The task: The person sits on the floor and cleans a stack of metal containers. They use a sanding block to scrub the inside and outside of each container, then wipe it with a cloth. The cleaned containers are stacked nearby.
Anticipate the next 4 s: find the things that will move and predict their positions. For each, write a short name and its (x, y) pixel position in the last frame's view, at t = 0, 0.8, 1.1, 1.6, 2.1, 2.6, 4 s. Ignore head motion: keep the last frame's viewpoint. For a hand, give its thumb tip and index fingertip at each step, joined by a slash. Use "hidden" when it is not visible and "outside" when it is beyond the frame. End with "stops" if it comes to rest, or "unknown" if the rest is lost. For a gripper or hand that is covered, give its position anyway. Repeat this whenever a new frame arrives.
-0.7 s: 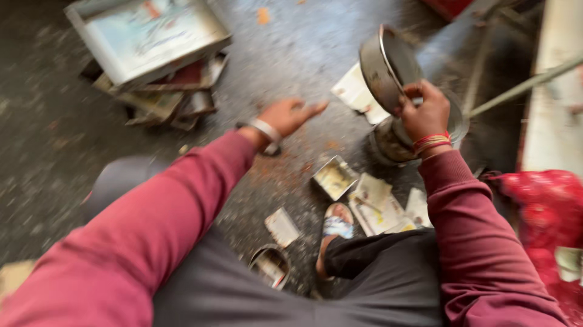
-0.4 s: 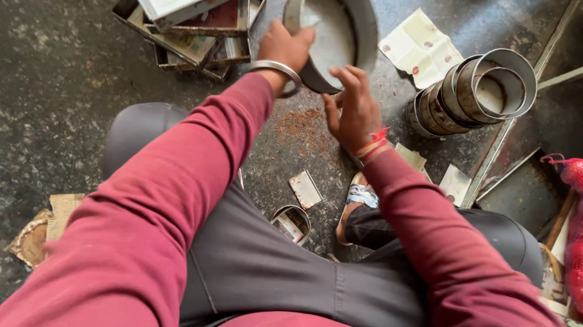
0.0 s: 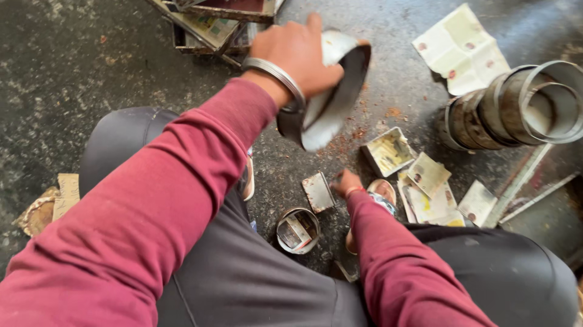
round metal baking pan: (325, 91) (334, 99) (325, 103) (375, 78) (419, 103) (429, 102) (418, 82)
flat rusty metal scraper: (318, 193) (312, 188) (329, 169) (511, 66) (513, 57) (521, 43) (498, 48)
left hand: (334, 66)/(309, 24) (333, 87)/(325, 32) (331, 73)/(322, 33) (346, 58)/(319, 10) (395, 106)/(384, 42) (396, 106)/(392, 49) (383, 96)/(358, 28)
right hand: (329, 182)/(338, 172) (313, 195)/(329, 178) (328, 165)/(337, 161) (506, 53)/(508, 33) (489, 59)/(503, 46) (491, 37)/(508, 29) (461, 49)/(482, 32)

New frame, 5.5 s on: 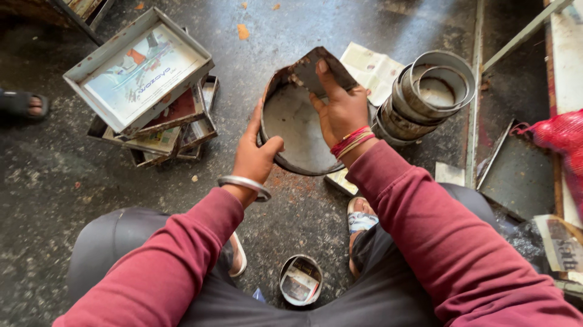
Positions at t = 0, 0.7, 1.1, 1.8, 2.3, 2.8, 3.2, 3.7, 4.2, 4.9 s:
round metal baking pan: (305, 121) (305, 123) (300, 124) (302, 124) (303, 124) (302, 128) (306, 133) (303, 132) (304, 131) (308, 138)
flat rusty metal scraper: (322, 74) (327, 74) (314, 70) (328, 74) (336, 76) (313, 81) (318, 79) (325, 78) (318, 74) (310, 90)
left hand: (279, 142)/(259, 96) (278, 145)/(259, 100) (271, 135)/(227, 101) (274, 140)/(252, 99) (278, 143)/(256, 100) (274, 143)/(257, 101) (272, 147)/(261, 103) (273, 147)/(252, 103) (268, 140)/(263, 95) (270, 145)/(268, 101)
right hand: (326, 67)/(323, 61) (330, 66)/(327, 63) (323, 64)/(320, 59) (332, 65)/(329, 65) (334, 67)/(331, 66) (318, 70)/(313, 66) (319, 71)/(314, 67) (325, 69)/(322, 64) (317, 70)/(311, 63) (322, 77)/(313, 71)

